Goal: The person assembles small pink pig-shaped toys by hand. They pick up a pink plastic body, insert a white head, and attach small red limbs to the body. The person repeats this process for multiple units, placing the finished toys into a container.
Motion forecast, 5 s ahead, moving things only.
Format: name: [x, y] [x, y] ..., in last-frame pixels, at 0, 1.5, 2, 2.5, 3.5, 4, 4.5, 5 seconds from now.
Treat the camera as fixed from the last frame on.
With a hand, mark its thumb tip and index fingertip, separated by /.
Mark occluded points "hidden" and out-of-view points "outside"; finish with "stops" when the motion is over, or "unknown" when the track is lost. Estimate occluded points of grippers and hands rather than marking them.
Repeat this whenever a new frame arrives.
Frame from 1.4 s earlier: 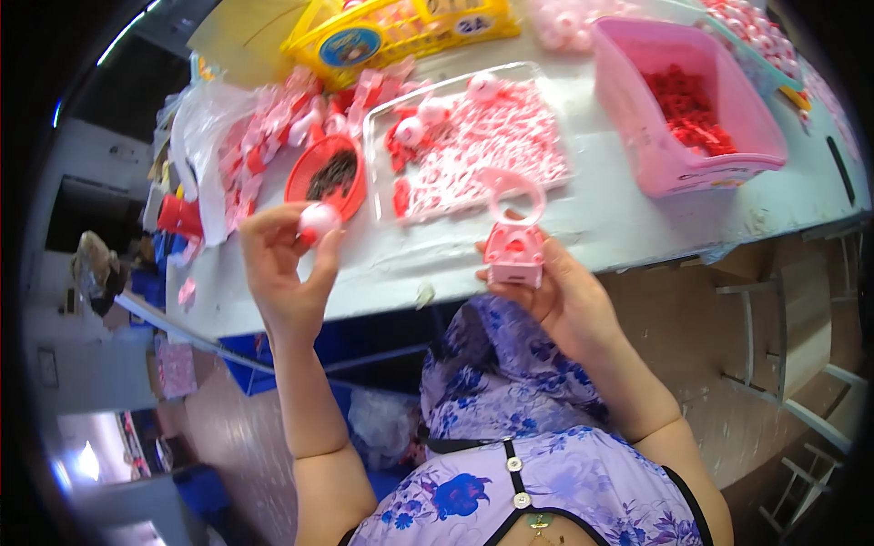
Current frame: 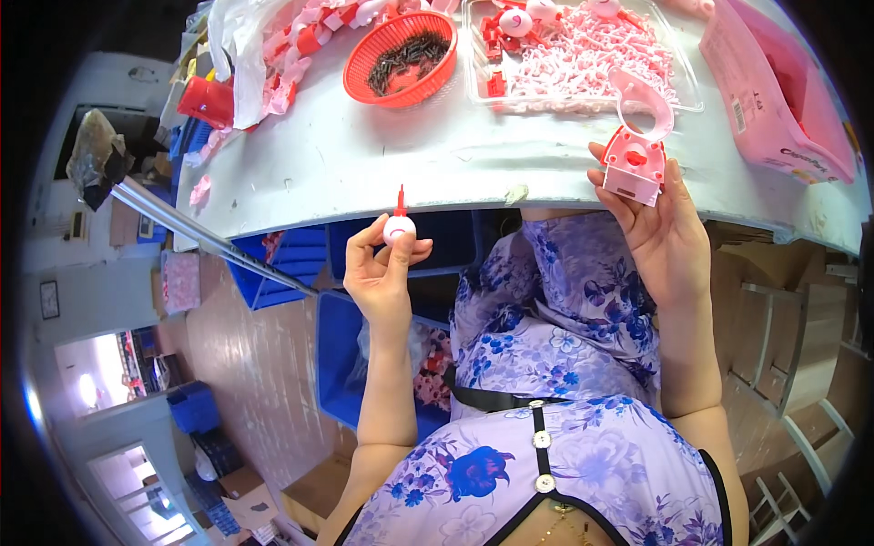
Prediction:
pink and red pig toy front shell: [638, 143] [630, 177] [620, 174] [604, 177] [554, 239] [551, 240] [551, 230] [555, 226]
pale pink face ball with red stem: [399, 229] [410, 226] [403, 205] [404, 200] [543, 216] [543, 204] [548, 197] [555, 191]
left hand: [403, 233]/[388, 215] [377, 229]/[397, 200] [413, 216]/[390, 187] [410, 213]/[396, 179] [530, 245]/[549, 190] [533, 237]/[550, 181] [532, 223]/[548, 184] [545, 215]/[549, 185]
right hand: [680, 161]/[622, 138] [667, 191]/[616, 171] [657, 185]/[603, 169] [645, 188]/[592, 170] [589, 253]/[540, 226] [589, 245]/[550, 228] [599, 239]/[546, 231] [594, 237]/[554, 228]

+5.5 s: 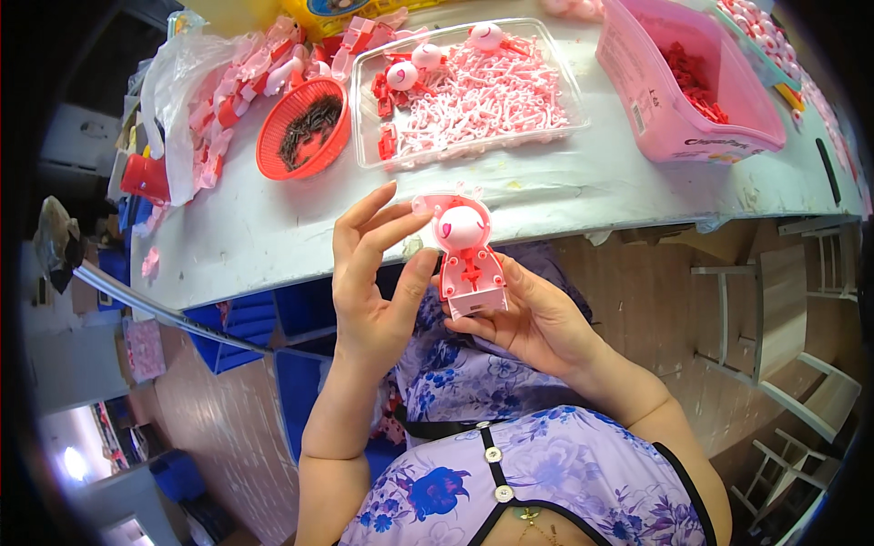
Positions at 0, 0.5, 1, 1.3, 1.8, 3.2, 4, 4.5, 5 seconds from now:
pink and red pig toy front shell: [468, 259] [500, 245] [504, 240] [500, 240] [493, 245] [501, 228] [512, 212] [521, 199] [519, 199]
pale pink face ball with red stem: [462, 228] [496, 213] [502, 211] [499, 208] [492, 200] [495, 189] [509, 178] [519, 167] [518, 165]
small pink toy arm: hidden hidden hidden [474, 143] [524, 230] [535, 221] [546, 209] [556, 199] [556, 197]
left hand: [429, 250]/[422, 214] [435, 121]/[429, 112] [436, 125]/[431, 116] [458, 150]/[463, 135] [498, 238]/[501, 217] [504, 232]/[507, 212] [459, 107]/[464, 92] [440, 114]/[437, 108] [407, 118]/[418, 97]
right hand: [512, 258]/[463, 256] [548, 248]/[491, 238] [553, 244]/[495, 236] [542, 246]/[495, 235] [532, 244]/[497, 231] [541, 226]/[505, 224] [558, 214]/[508, 208] [565, 203]/[515, 199] [570, 202]/[512, 197]

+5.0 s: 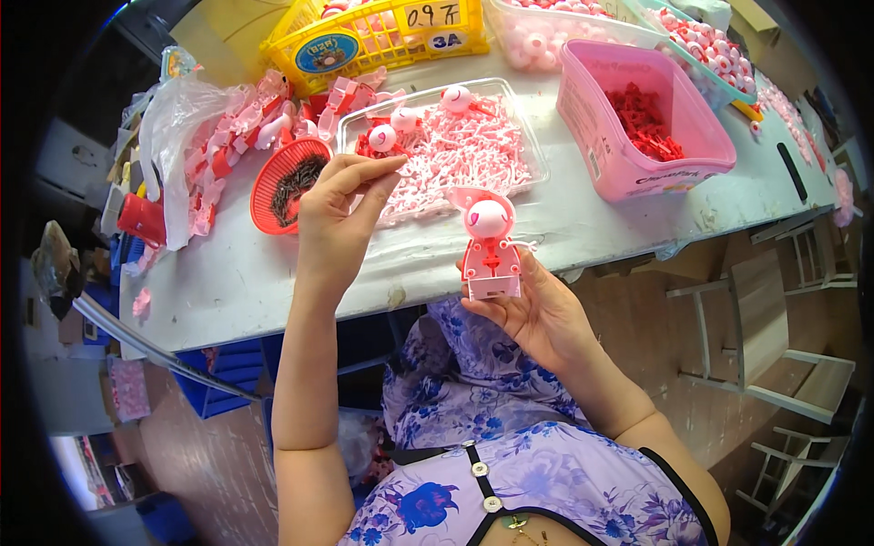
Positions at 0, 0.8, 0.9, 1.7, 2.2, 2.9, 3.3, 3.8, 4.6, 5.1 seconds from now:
small pink toy arm: [403, 171] [463, 251] stops
left hand: [390, 180]/[399, 162] [458, 260]/[459, 242] [460, 262]/[462, 248] [428, 233]/[423, 227] [362, 194]/[367, 179] [397, 183]/[398, 170] [377, 151]/[381, 126] [390, 140]/[390, 118] [304, 186]/[299, 182] [310, 189]/[306, 185]

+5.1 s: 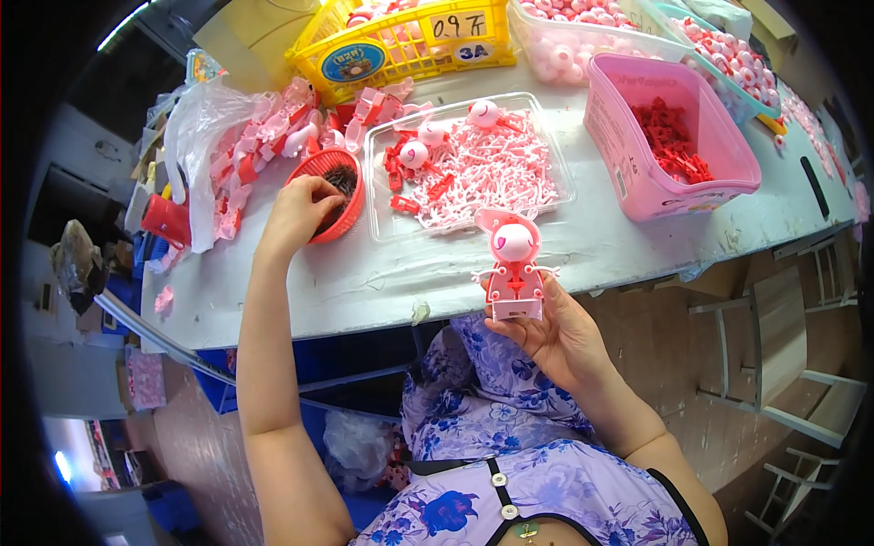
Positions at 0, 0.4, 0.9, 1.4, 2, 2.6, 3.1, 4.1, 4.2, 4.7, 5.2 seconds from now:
pink and red pig toy front shell: [515, 270] [500, 271] [494, 287] [500, 292] [497, 286] [522, 278] [534, 271] [520, 287] [526, 286] [532, 284] [531, 277]
pale pink face ball with red stem: [513, 243] [498, 241] [490, 254] [494, 257] [493, 249] [526, 247] [540, 240] [524, 256] [532, 256] [537, 253] [535, 247]
small pink toy arm: [546, 269] [531, 268] [519, 284] [523, 287] [521, 284] [556, 283] [567, 277] [553, 292] [560, 292] [565, 289] [561, 281]
small pink toy arm: [485, 273] [471, 274] hidden hidden hidden [490, 274] [506, 264] [487, 282] [494, 281] [503, 277] [501, 271]
small dark metal spring: hidden [333, 188] [492, 297] [498, 304] [489, 297] [519, 295] [532, 288] [517, 305] [524, 304] [531, 300] [528, 292]
pink toy half shell with ring opening: hidden hidden hidden hidden hidden [368, 111] [363, 99] [331, 191] [323, 194] stops
left hand: [337, 199]/[333, 195] [323, 195]/[325, 185] [472, 305]/[485, 284] [482, 307]/[500, 291] [487, 300]/[509, 266] [315, 129]/[313, 121] [362, 122]/[353, 105] [319, 162]/[316, 161] [306, 156]/[299, 166] [226, 190]/[221, 195] [233, 217]/[228, 213]
right hand: [552, 276]/[509, 267] [535, 274]/[497, 268] [522, 291]/[488, 277] [525, 295]/[489, 283] [528, 288]/[487, 281] [557, 285]/[509, 276] [569, 282]/[523, 264] [554, 301]/[510, 277] [560, 300]/[516, 278] [565, 297]/[519, 276] [560, 288]/[520, 272]

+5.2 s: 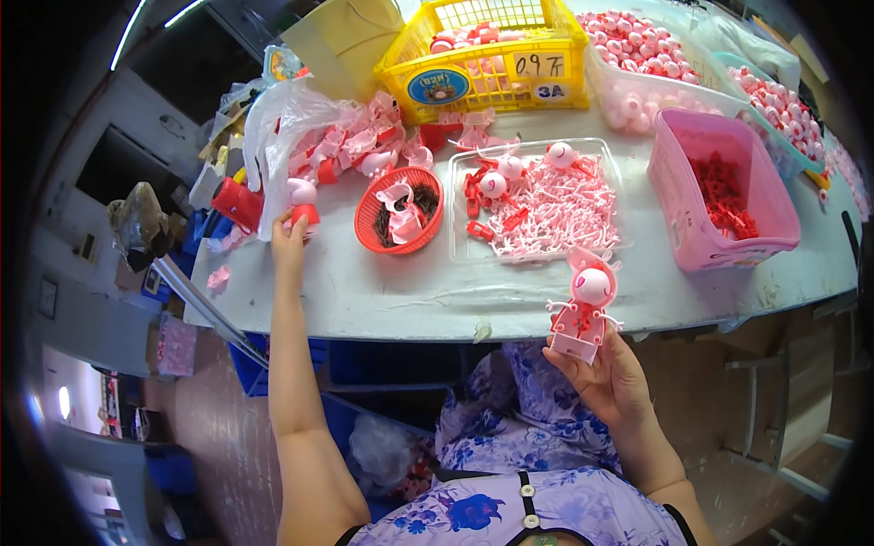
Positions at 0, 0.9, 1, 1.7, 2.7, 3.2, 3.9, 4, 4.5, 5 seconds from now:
pink and red pig toy front shell: [584, 313] [544, 331] [532, 328] [476, 271] [498, 268] [494, 269] [501, 272] [504, 272] [528, 277] [531, 289]
pale pink face ball with red stem: [591, 285] [550, 303] [537, 299] [486, 248] [501, 242] [491, 242] hidden hidden hidden hidden
small pink toy arm: [610, 319] [574, 336] [563, 334] [489, 287] [491, 285] [483, 288] [491, 287] [494, 288] [520, 293] [523, 301]
small pink toy arm: [559, 304] [517, 324] [503, 323] hidden hidden hidden hidden hidden hidden hidden
small dark metal spring: [580, 326] [542, 346] hidden hidden hidden hidden hidden hidden hidden hidden
pink and red pig toy back shell: [303, 203] [345, 252] [342, 251] [426, 261] [453, 253] [458, 255] [477, 258] [479, 259] [507, 264] [513, 277]
left hand: [301, 215]/[296, 210] [347, 267]/[338, 248] [344, 270]/[336, 249] [423, 318]/[395, 257] [449, 300]/[433, 246] [457, 303]/[438, 249] [469, 301]/[443, 256] [468, 301]/[445, 257] [495, 311]/[476, 262] [504, 311]/[508, 270]
right hand: [609, 326]/[575, 307] [574, 338]/[536, 324] [559, 335]/[525, 319] [484, 299]/[469, 265] [487, 301]/[487, 254] [478, 305]/[486, 256] [488, 304]/[488, 262] [492, 305]/[490, 263] [514, 302]/[510, 266] [518, 307]/[512, 276]

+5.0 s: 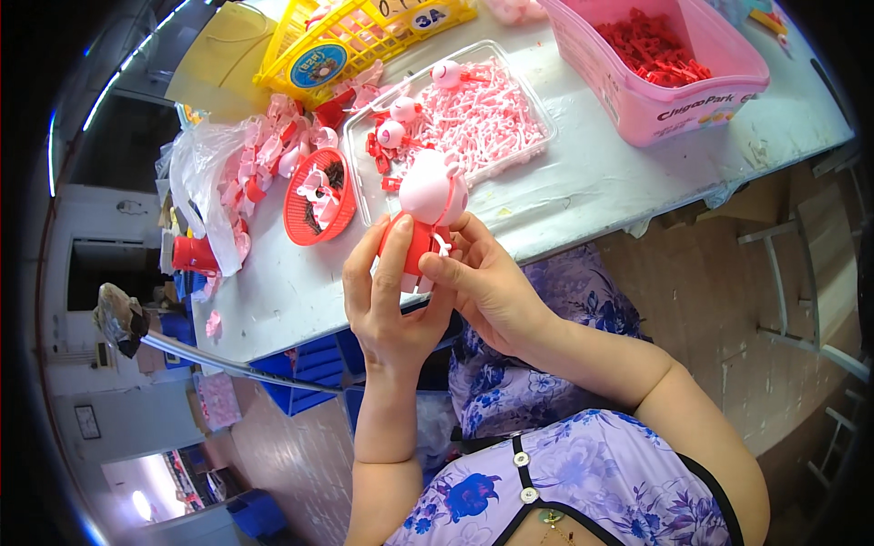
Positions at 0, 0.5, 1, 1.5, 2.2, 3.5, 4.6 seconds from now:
pink and red pig toy front shell: [447, 228] [489, 335] [553, 392] [553, 400] [552, 404] [546, 360] [553, 356]
small pink toy arm: [441, 244] hidden hidden hidden hidden [522, 351] [527, 356]
small pink toy arm: hidden hidden [535, 384] [541, 397] [547, 396] [567, 369] [577, 356]
pink and red pig toy back shell: [421, 222] [474, 315] [547, 378] [546, 388] [544, 390] hidden hidden
left hand: [435, 259]/[402, 219] [493, 370]/[456, 310] [542, 420]/[539, 373] [543, 424]/[538, 380] [548, 423]/[541, 384] [530, 381]/[534, 355] [545, 387]/[541, 348]
right hand: [427, 255]/[425, 221] [507, 337]/[504, 240] [566, 393]/[554, 364] [559, 409]/[551, 377] [561, 415]/[553, 382] [565, 332]/[551, 311] [563, 337]/[547, 306]

